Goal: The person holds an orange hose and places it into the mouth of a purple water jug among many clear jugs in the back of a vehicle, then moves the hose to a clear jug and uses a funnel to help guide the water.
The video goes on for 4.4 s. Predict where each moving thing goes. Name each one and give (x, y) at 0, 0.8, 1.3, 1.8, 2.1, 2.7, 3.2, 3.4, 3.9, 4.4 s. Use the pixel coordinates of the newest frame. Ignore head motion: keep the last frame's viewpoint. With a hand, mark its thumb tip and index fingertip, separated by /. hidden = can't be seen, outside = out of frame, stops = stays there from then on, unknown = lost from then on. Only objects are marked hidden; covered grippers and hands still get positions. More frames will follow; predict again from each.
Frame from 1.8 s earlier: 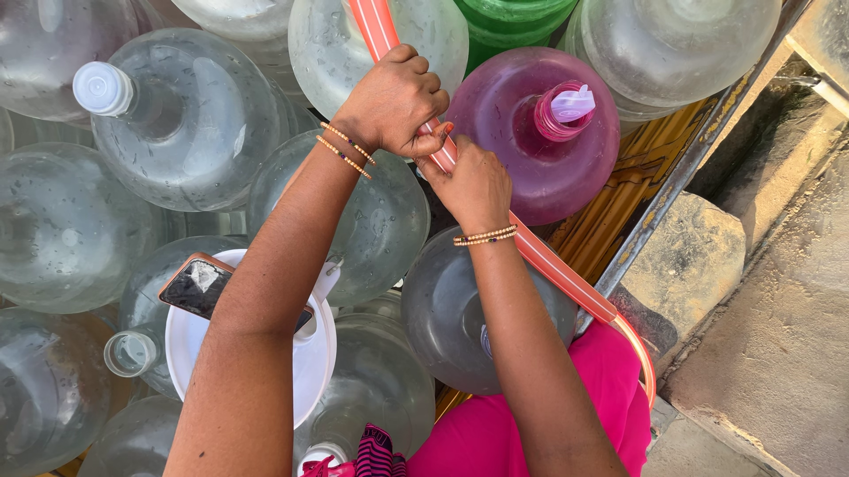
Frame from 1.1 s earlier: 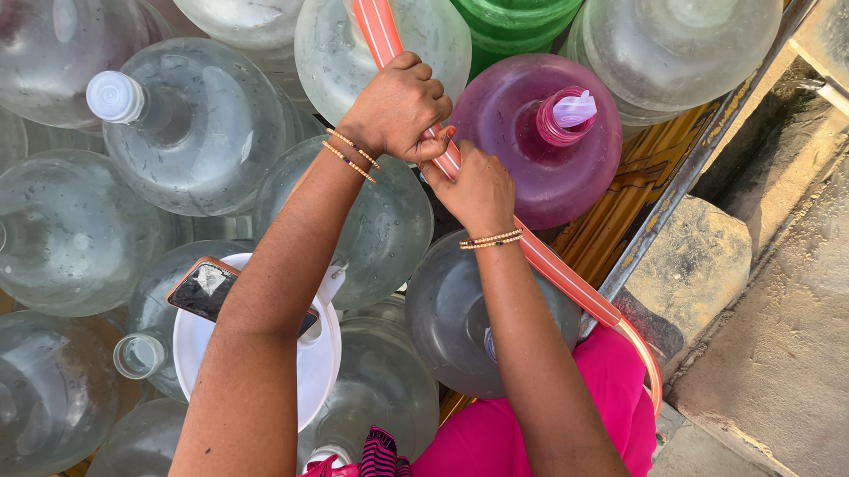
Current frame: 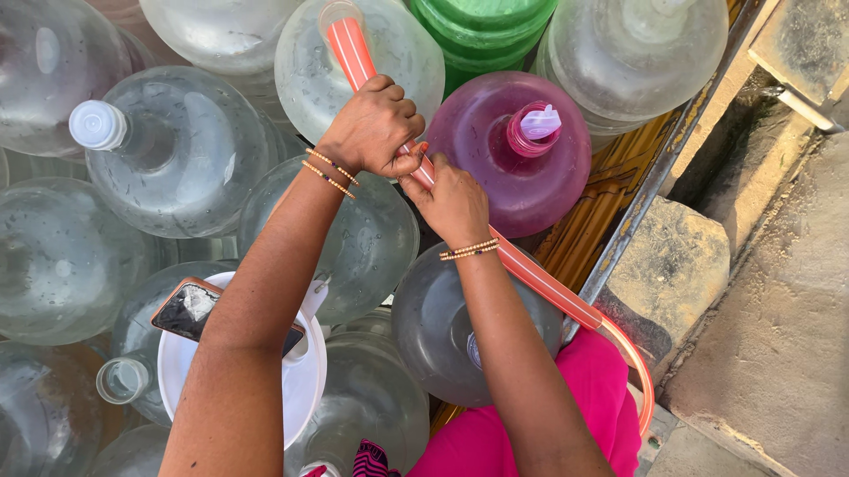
orange striped hose: (505, 253) (503, 255) (504, 251) (498, 245) (497, 244) stops
right hand: (399, 176)/(432, 174) (395, 175)/(427, 176) (394, 175)/(428, 179) (398, 175)/(427, 177) (399, 176)/(430, 177) (400, 178)/(430, 177) (400, 176)/(431, 174) (401, 177)/(431, 174) (410, 182)/(431, 178) (416, 188)/(430, 177)

